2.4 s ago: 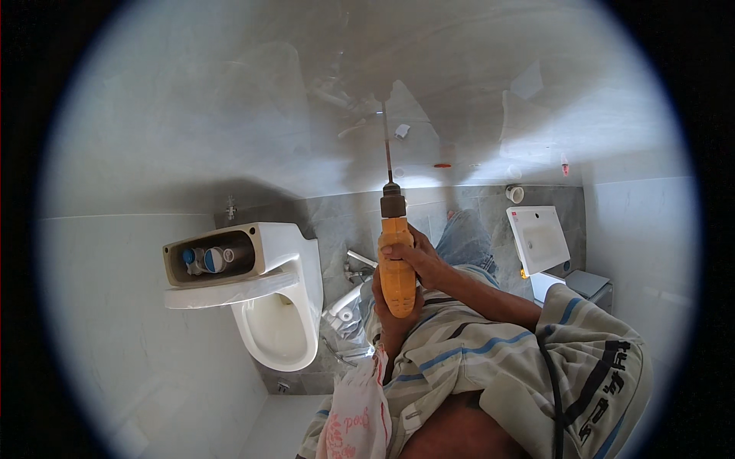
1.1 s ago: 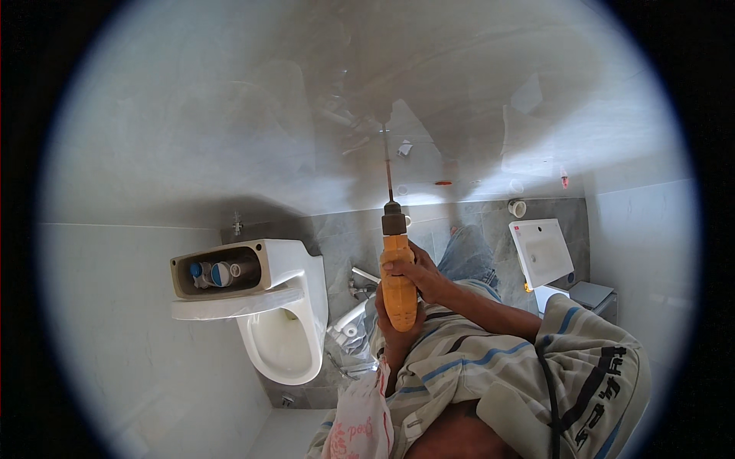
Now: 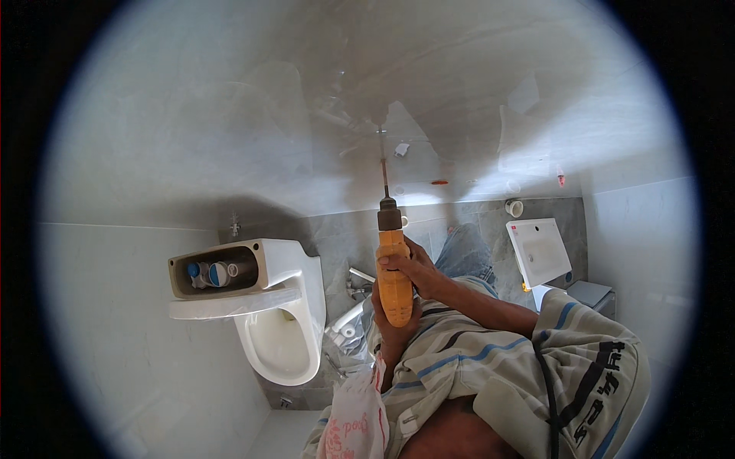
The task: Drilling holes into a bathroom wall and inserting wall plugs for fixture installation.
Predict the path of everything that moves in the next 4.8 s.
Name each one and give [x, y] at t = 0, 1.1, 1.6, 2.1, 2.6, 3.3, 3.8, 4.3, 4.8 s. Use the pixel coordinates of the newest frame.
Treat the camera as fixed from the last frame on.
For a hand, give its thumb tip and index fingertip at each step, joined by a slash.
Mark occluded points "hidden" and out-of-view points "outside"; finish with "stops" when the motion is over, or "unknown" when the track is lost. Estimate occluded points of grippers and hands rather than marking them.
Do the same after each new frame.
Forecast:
orange electric drill: [393, 263] [392, 258] [394, 256] [392, 255] [391, 252] [393, 246] [387, 243] [396, 266] [395, 273]
left hand: [415, 302]/[379, 280] [414, 297]/[377, 274] [415, 295]/[379, 273] [412, 295]/[378, 272] [413, 292]/[377, 269] [415, 286]/[384, 266] [413, 279]/[384, 263] [418, 304]/[384, 282] [420, 313]/[383, 292]
right hand: [384, 262]/[382, 247] [383, 256]/[380, 241] [383, 254]/[381, 239] [382, 253]/[380, 237] [382, 249]/[380, 235] [383, 244]/[380, 230] [377, 242]/[376, 227] [386, 264]/[385, 250] [386, 278]/[386, 255]

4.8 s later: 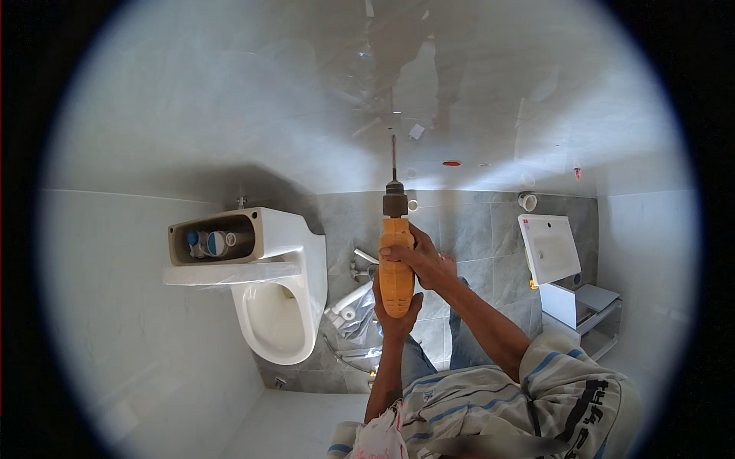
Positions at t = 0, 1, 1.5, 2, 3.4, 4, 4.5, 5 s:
orange electric drill: [396, 252] [395, 246] [397, 240] [396, 243] [394, 237] [393, 232] [393, 226] [395, 225]
left hand: [419, 298]/[382, 273] [417, 289]/[381, 262] [418, 283]/[384, 256] [417, 288]/[382, 261] [413, 277]/[379, 253] [411, 272]/[376, 247] [411, 267]/[378, 242] [414, 271]/[382, 244]
right hand: [385, 255]/[387, 232] [380, 247]/[386, 224] [383, 238]/[385, 217] [379, 243]/[387, 219] [380, 234]/[383, 212] [378, 228]/[381, 206] stops

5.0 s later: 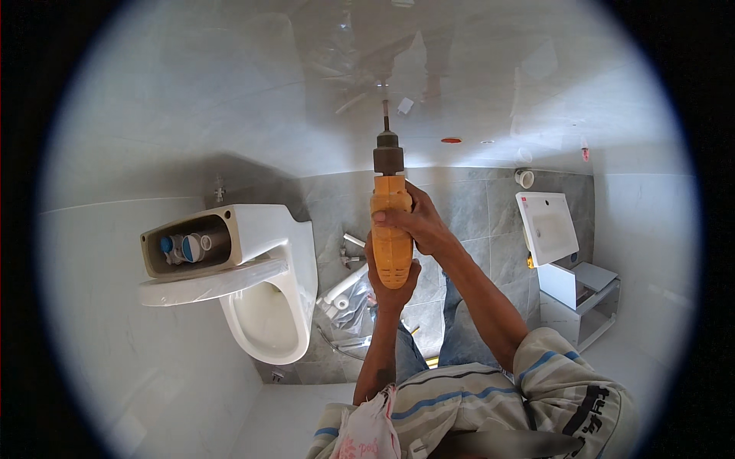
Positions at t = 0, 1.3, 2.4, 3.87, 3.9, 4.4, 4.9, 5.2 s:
orange electric drill: [392, 215] [378, 246] [393, 246] [393, 233] [392, 235] [392, 236] [390, 232] [389, 230]
left hand: [415, 264]/[377, 235] [420, 311]/[389, 282] [434, 321]/[389, 288] [425, 298]/[386, 269] [425, 297]/[386, 269] [425, 297]/[383, 267] [422, 295]/[383, 267] [417, 290]/[382, 265]
right hand: [377, 218]/[378, 193] [379, 223]/[366, 214] [408, 208]/[368, 222] [408, 193]/[368, 209] [408, 192]/[368, 209] [409, 192]/[368, 209] [405, 191]/[364, 206] [402, 188]/[365, 205]

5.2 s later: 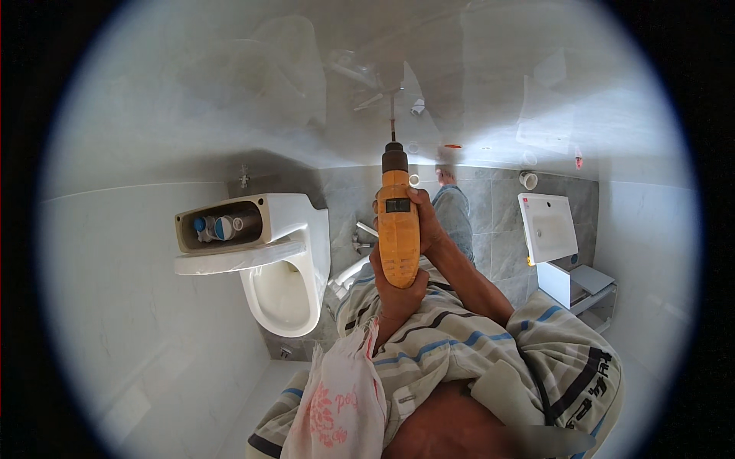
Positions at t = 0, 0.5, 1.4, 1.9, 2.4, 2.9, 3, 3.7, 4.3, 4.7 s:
orange electric drill: [397, 219] [395, 217] [390, 205] [398, 218] [386, 220] [386, 221] [386, 221] [389, 254] [414, 306] [471, 301]
left hand: [417, 270]/[390, 247] [417, 269]/[389, 246] [413, 255]/[391, 235] [417, 264]/[389, 238] [410, 267]/[395, 246] [408, 271]/[403, 251] [408, 270]/[402, 250] [414, 297]/[402, 276] [435, 335]/[412, 316] [447, 365]/[433, 362]
right hand: [409, 187]/[379, 199] [408, 188]/[376, 198] [394, 169]/[377, 179] [397, 183]/[382, 191] [386, 189]/[376, 193] [385, 194]/[375, 195] [386, 193]/[376, 195] [388, 240]/[381, 235] [406, 320]/[404, 299] [461, 298]/[463, 285]

